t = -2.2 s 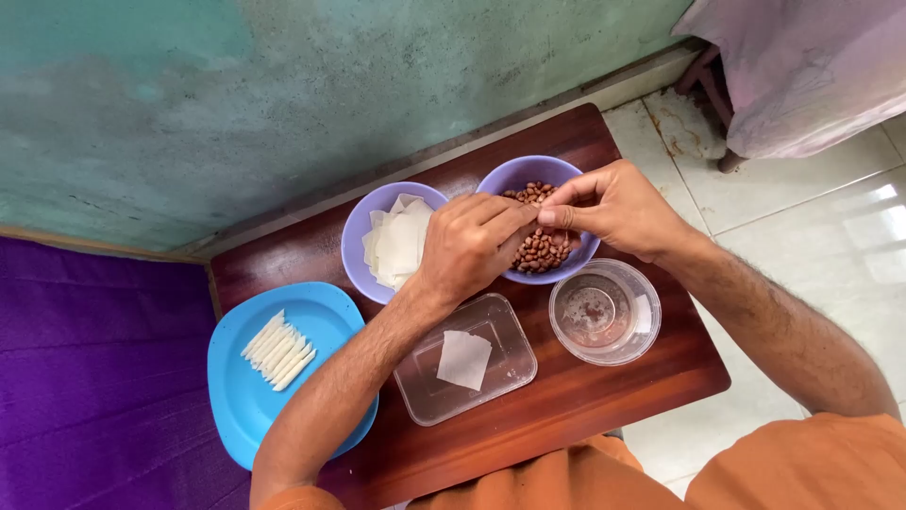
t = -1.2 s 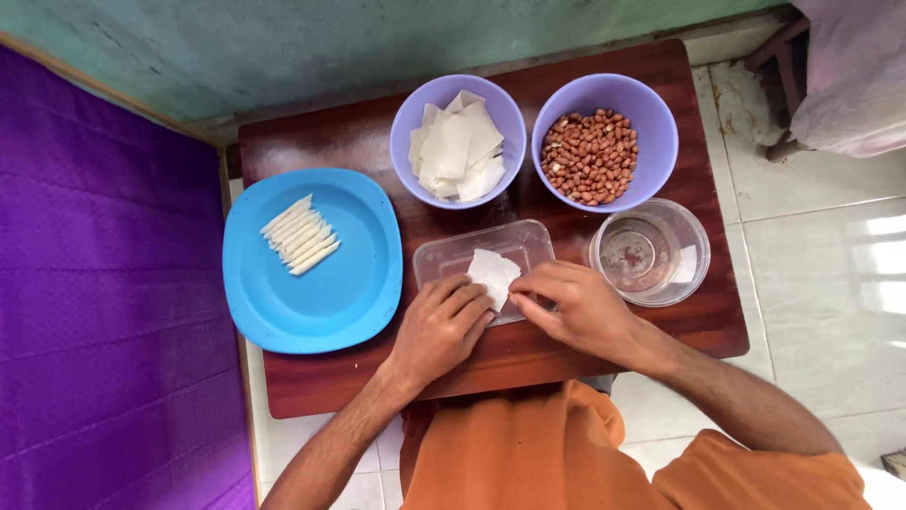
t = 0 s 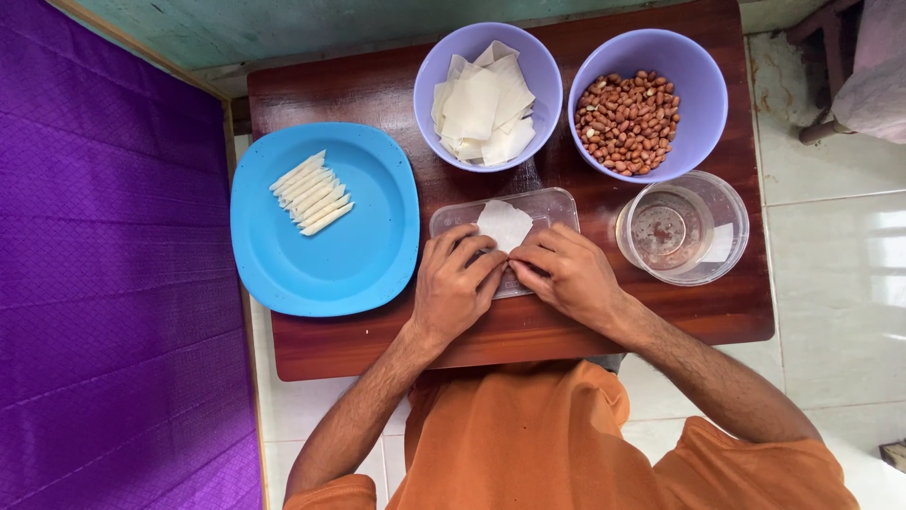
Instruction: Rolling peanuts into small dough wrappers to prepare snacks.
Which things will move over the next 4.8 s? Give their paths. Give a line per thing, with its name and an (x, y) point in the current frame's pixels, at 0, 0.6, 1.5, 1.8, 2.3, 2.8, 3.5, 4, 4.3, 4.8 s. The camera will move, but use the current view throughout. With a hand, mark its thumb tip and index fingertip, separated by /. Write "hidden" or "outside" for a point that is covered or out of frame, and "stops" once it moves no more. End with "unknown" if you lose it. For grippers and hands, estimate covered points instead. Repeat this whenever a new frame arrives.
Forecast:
left hand: (503, 260)/(504, 257) (499, 258)/(502, 257) (500, 248)/(500, 248) (496, 248)/(500, 244) (500, 246)/(497, 247) (498, 246)/(496, 246) (497, 244)/(498, 243) stops
right hand: (517, 259)/(514, 257) (516, 262)/(516, 258) (512, 253)/(519, 251) (512, 251)/(519, 249) (521, 247)/(513, 243) (509, 248)/(510, 246) stops

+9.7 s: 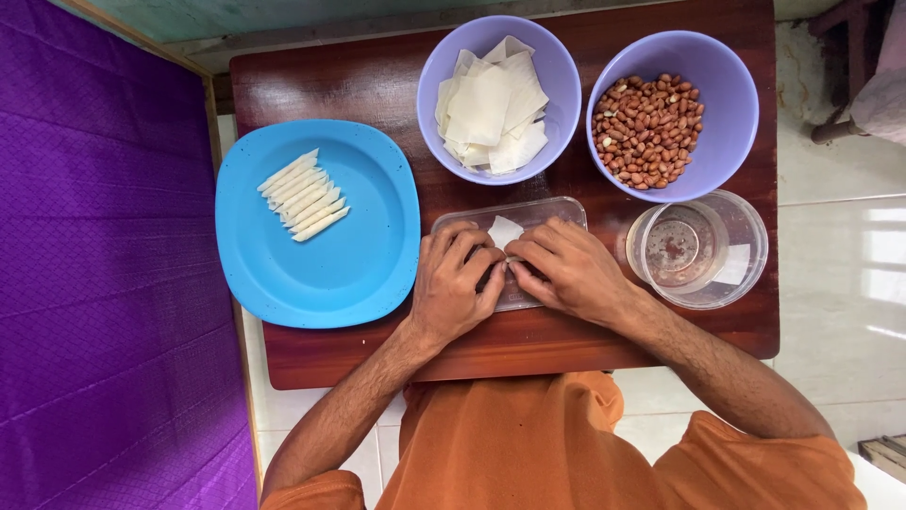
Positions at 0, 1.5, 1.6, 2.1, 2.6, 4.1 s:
left hand: (503, 258)/(498, 257) (501, 254)/(501, 250) (501, 253)/(500, 250) (501, 248)/(501, 240) stops

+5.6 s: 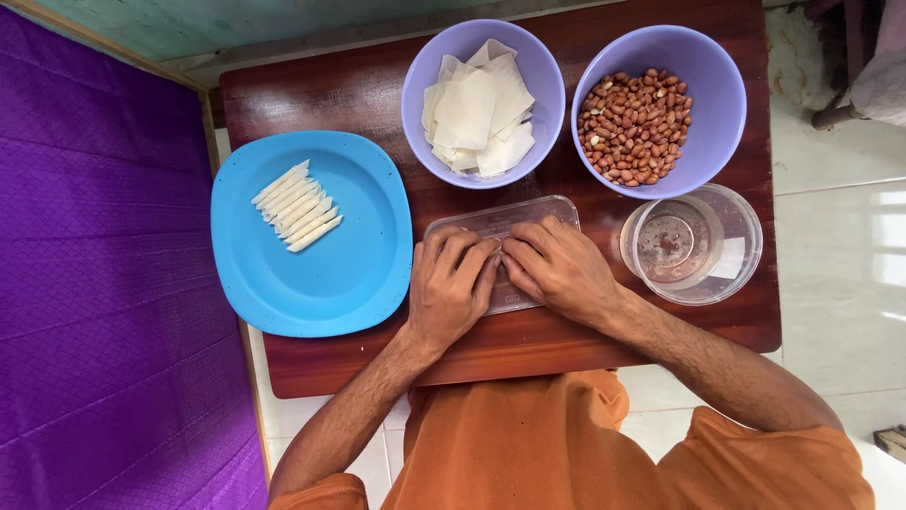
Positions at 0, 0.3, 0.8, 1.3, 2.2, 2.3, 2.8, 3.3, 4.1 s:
white dough wrapper: (500, 249) (530, 254) (558, 279) (581, 279) (585, 268) (583, 273) (553, 270) (531, 270) (522, 285)
left hand: (496, 252)/(496, 244) (526, 291)/(519, 284) (577, 294)/(582, 273) (591, 288)/(587, 286) (601, 279)/(593, 279) (595, 279)/(590, 280) (570, 283)/(562, 282) (548, 289)/(548, 280) (534, 301)/(504, 247)
right hand: (506, 254)/(506, 245) (546, 257)/(549, 250) (585, 280)/(587, 278) (608, 312)/(619, 277) (587, 318)/(601, 273) (598, 317)/(613, 258) (558, 310)/(565, 274) (543, 277)/(543, 271) (528, 281)/(536, 267)

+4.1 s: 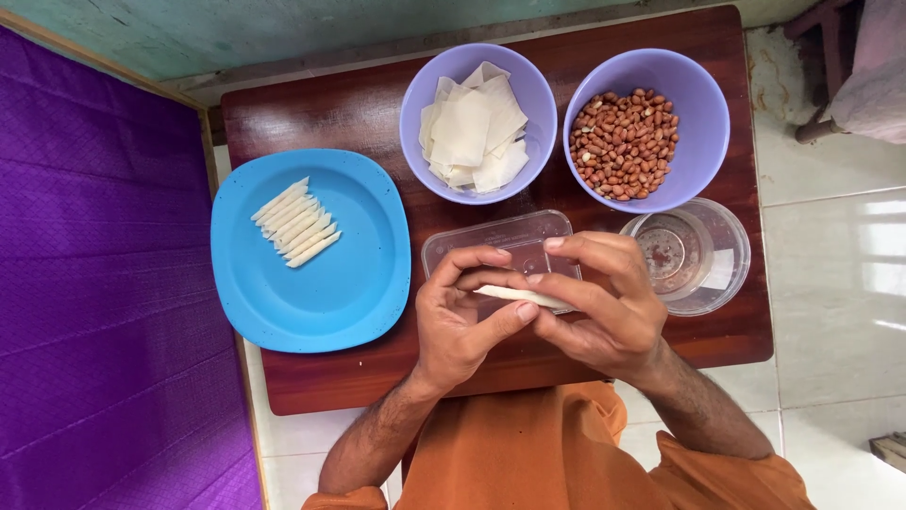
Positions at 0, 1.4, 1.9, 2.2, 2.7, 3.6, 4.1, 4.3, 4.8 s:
white dough wrapper: (521, 296) (531, 299) (540, 305) (542, 315) (532, 307) (526, 302) (529, 303) (529, 301) (535, 309)
left hand: (533, 312)/(503, 260) (540, 307)/(531, 288) (536, 307)/(536, 304) (537, 315)/(537, 315) (532, 313)/(519, 278) (535, 311)/(512, 260) (533, 310)/(509, 265) (538, 311)/(525, 281) (537, 317)/(529, 311)
right hand: (526, 293)/(534, 279) (540, 288)/(544, 284) (539, 299)/(545, 291) (540, 305)/(540, 299) (540, 305)/(545, 296) (536, 302)/(539, 306) (533, 299)/(547, 297) (534, 300)/(545, 306) (537, 303)/(546, 307)

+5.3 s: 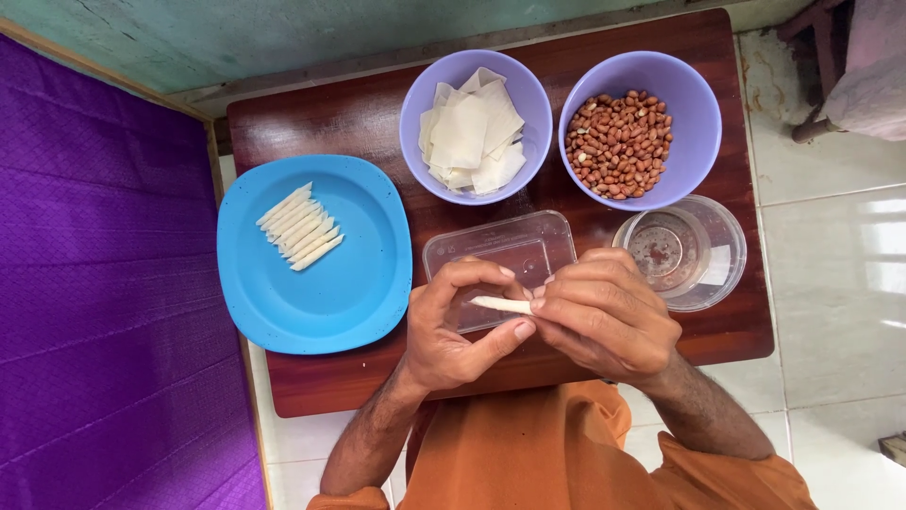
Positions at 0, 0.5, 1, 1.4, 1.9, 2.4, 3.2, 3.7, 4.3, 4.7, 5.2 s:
white dough wrapper: (520, 306) (523, 308) (514, 308) (514, 307) (513, 309) (523, 309) (534, 296) (529, 295) (520, 295) (496, 299) (478, 305)
left hand: (531, 323)/(509, 283) (525, 317)/(505, 281) (527, 316)/(505, 276) (527, 320)/(504, 276) (526, 320)/(506, 278) (525, 318)/(512, 285) (511, 296)/(509, 289) (505, 297)/(504, 288) (496, 297)/(494, 291) (496, 304)/(456, 252) (491, 312)/(458, 257)
right hand: (529, 304)/(537, 311) (528, 296)/(534, 294) (530, 307)/(526, 309) (528, 304)/(524, 308) (523, 310)/(526, 313) (520, 304)/(533, 287) (542, 304)/(559, 285) (547, 297)/(559, 297) (543, 302)/(554, 295) (503, 303)/(503, 279) (494, 299)/(492, 306)

